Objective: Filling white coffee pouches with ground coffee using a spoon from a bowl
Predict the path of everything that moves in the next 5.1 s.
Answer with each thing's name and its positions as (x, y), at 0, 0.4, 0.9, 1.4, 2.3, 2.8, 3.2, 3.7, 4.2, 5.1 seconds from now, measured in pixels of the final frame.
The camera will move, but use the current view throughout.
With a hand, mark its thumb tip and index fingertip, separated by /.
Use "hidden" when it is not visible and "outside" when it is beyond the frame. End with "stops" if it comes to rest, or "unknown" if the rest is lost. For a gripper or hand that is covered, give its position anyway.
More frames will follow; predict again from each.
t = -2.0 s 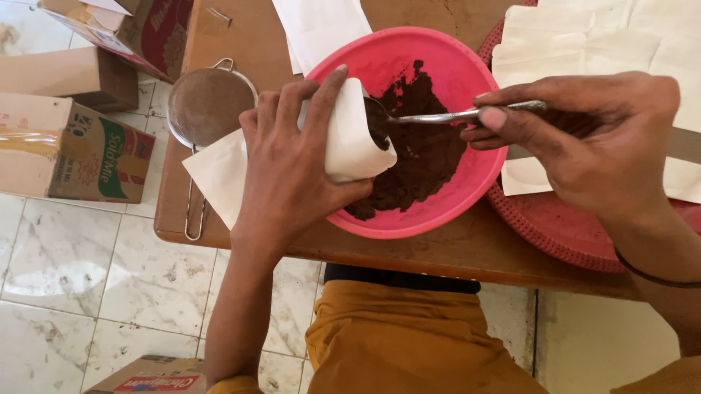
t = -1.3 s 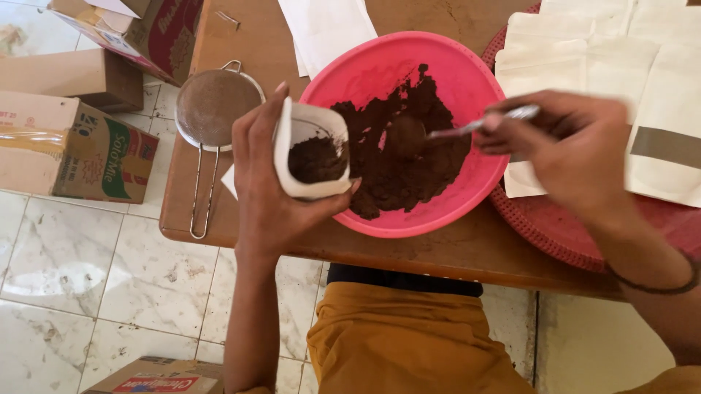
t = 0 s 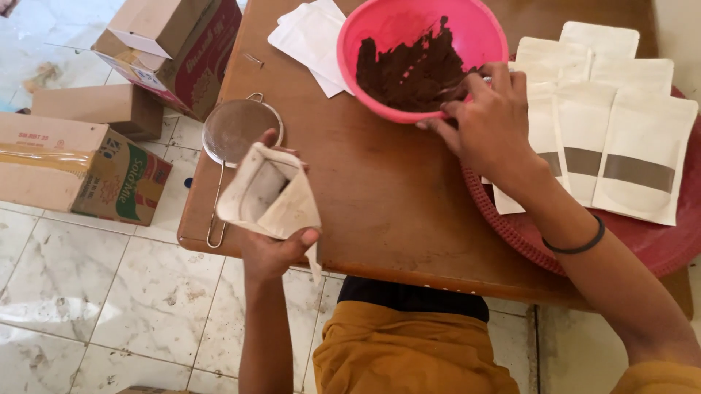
pink plastic bowl: (423, 53) (441, 57) stops
metal spoon: (462, 86) (483, 68) stops
white pouch with window: (276, 202) (328, 174) (444, 149) (445, 142) (440, 164) (431, 147) (454, 153) (449, 163) (440, 185) (457, 199)
left hand: (313, 234)/(264, 137) (358, 200)/(308, 106) (472, 189)/(455, 122) (445, 170)/(469, 106) (461, 224)/(452, 197) (433, 225)/(424, 192) (450, 226)/(448, 201) (426, 204)/(422, 212) (458, 236)/(445, 204) (466, 198)/(448, 206)
right hand: (418, 123)/(444, 107) (407, 238)/(453, 125) (416, 257)/(516, 136) (456, 262)/(492, 149) (440, 238)/(453, 213) (464, 210)/(462, 219) (441, 209)/(453, 195) (473, 196)/(462, 207) (461, 215)/(459, 221) (461, 207)/(472, 190)

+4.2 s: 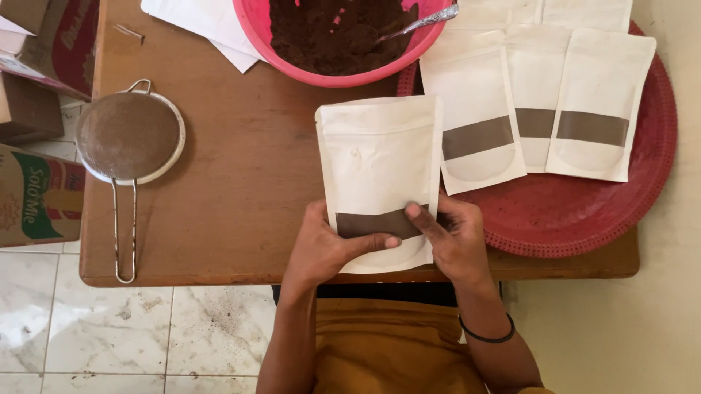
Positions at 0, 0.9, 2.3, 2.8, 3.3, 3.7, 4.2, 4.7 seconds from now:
white pouch with window: (380, 183) (397, 206) (392, 229) (393, 231) (393, 234) (397, 223) (409, 224) (395, 230)
left hand: (402, 249)/(386, 209) (405, 208)/(386, 218) (402, 199)/(382, 223) (403, 198)/(384, 221) (391, 213)/(377, 219) (347, 212)/(337, 213) (357, 204)/(357, 206) (393, 227)/(363, 196)
right hand: (409, 211)/(408, 216) (402, 214)/(414, 189) (393, 207)/(405, 196) (402, 200)/(409, 187) (406, 211)/(414, 196) (438, 201)/(444, 189) (417, 205)/(452, 194) (430, 200)/(432, 212)

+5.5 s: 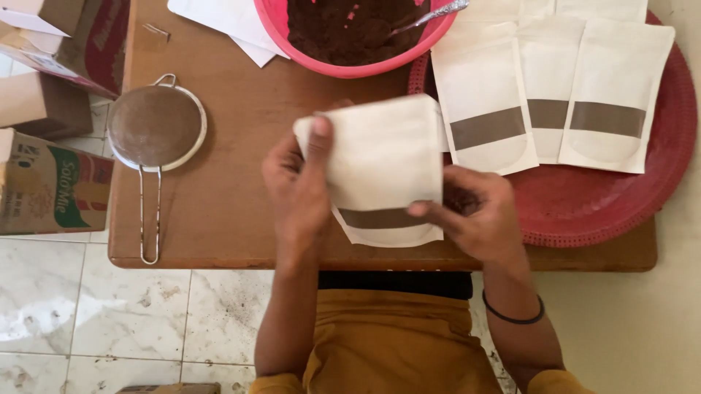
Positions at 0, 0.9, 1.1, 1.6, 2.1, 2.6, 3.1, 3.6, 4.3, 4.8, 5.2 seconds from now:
white pouch with window: (378, 170) (408, 123) (417, 121) (382, 110) (362, 118) (373, 128) (381, 155) (378, 177) (392, 211) (396, 217) (398, 221)
left hand: (330, 121)/(344, 135) (405, 207)/(367, 158) (363, 184)/(365, 177) (377, 223)/(360, 147) (386, 231)/(376, 200) (381, 210)/(364, 232) (384, 209)/(364, 228) (387, 199)/(374, 220) (401, 208)/(377, 200) (401, 183)/(381, 204) (404, 187)/(384, 210)
right hand: (413, 200)/(419, 186) (425, 187)/(425, 201) (447, 175)/(434, 197) (396, 199)/(377, 182) (380, 214)/(400, 181) (383, 222)/(405, 177) (391, 213)/(401, 190) (400, 207)/(404, 192) (397, 205)/(411, 193) (403, 190)/(413, 182) (408, 185)/(417, 180)

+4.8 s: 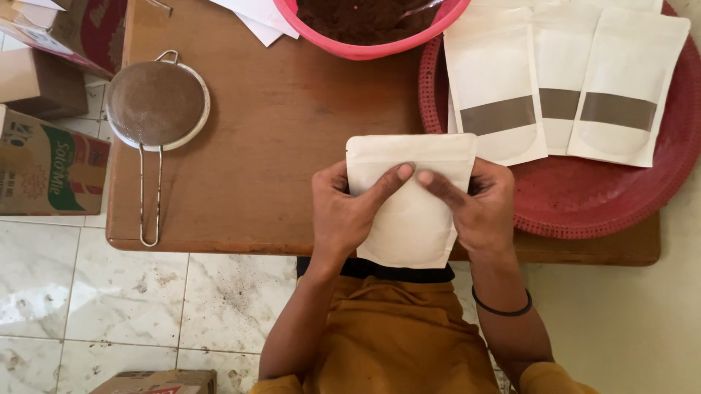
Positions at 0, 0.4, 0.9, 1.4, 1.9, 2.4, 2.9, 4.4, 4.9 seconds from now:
white pouch with window: (409, 200) (410, 204) (408, 198) (436, 202) (536, 210) (622, 115) (554, 125) stops
white paper pouch: (257, 9) (257, 9) (257, 9) (257, 9) (257, 9) (257, 9) (257, 9) (257, 9) outside
left hand: (415, 165)/(392, 186) (417, 170)/(395, 193) (378, 169)/(366, 170) (366, 155)/(372, 153) (568, 144)/(581, 119) (543, 149)/(533, 160) (523, 141)/(512, 131) (235, 17)/(230, 11) (228, 34)/(221, 21)
right hand: (415, 174)/(425, 166) (420, 169)/(429, 165) (433, 171)/(447, 155) (468, 196)/(471, 182) (548, 246)/(536, 250) (614, 183)/(621, 185) (594, 177)/(618, 172) (275, 35)/outside (283, 20)/outside

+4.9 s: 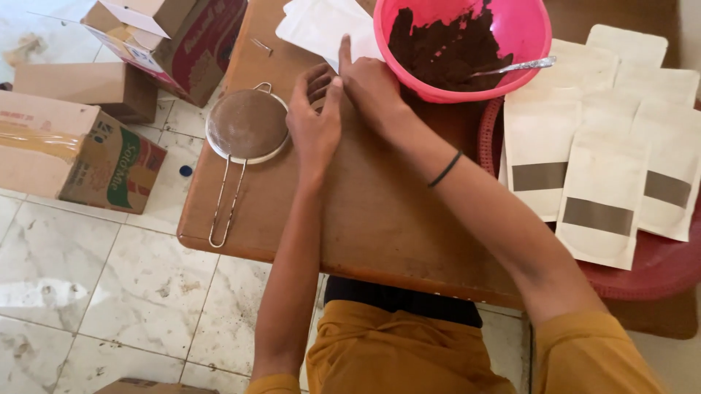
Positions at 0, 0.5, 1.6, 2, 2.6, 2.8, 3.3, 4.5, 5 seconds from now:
pink plastic bowl: (462, 35) (462, 35) (462, 35) (462, 35) (432, 96) (425, 132) (426, 169) stops
metal spoon: (510, 68) (510, 68) (510, 68) (510, 68) (510, 68) (510, 68) (473, 173) (519, 157) (397, 222)
white paper pouch: (318, 33) (279, 30) (460, 313) (373, 207) (316, 187) (310, 196) (332, 222) (375, 193) (347, 211)
white paper pouch: (340, 26) (335, 37) (353, 66) stops
left hand: (336, 81)/(328, 69) (329, 73)/(285, 63) (448, 337)/(417, 231) (375, 202)/(343, 189) (366, 214)/(283, 126) (344, 212)/(310, 129) (368, 268)/(307, 170) (410, 236)/(375, 137) (387, 235)/(319, 169)
right hand: (360, 73)/(345, 37) (359, 103)/(348, 67) (549, 250)/(544, 233) (455, 131)/(469, 73) (434, 217)/(437, 170) (442, 254)/(440, 208) (501, 194)/(518, 150) (583, 121)/(558, 128) (474, 273)/(445, 253)

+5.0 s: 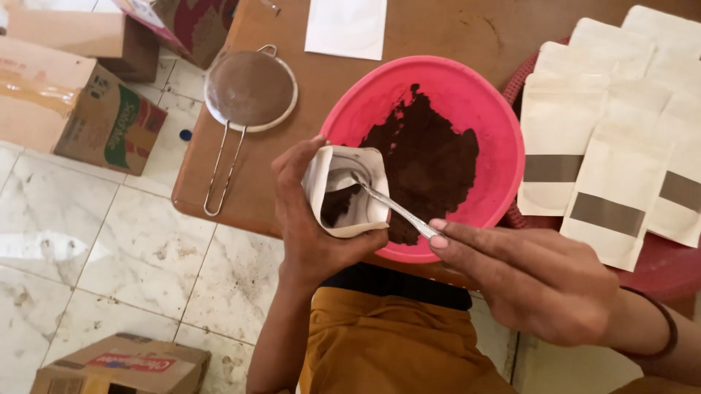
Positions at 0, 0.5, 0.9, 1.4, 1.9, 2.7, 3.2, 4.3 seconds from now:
metal spoon: (394, 207) (474, 150) (469, 134) (504, 183) (476, 185) (505, 131) (484, 135) (382, 192)
white paper pouch: (342, 192) (327, 190) (341, 218) (373, 215) (377, 203) (372, 180) (355, 180) (328, 172)
left hand: (383, 219)/(315, 144) (368, 226)/(302, 136) (364, 267)/(350, 167) (396, 253)/(371, 163) (402, 243)/(370, 149) (385, 230)/(370, 129) (384, 230)/(367, 125) (369, 195)/(301, 128)
right hand: (469, 269)/(441, 245) (559, 253)/(543, 196) (489, 159)/(482, 155) (520, 187)/(520, 178) (496, 170)/(491, 176) (558, 93)/(547, 94) (523, 99)/(519, 111) (452, 257)/(414, 227)

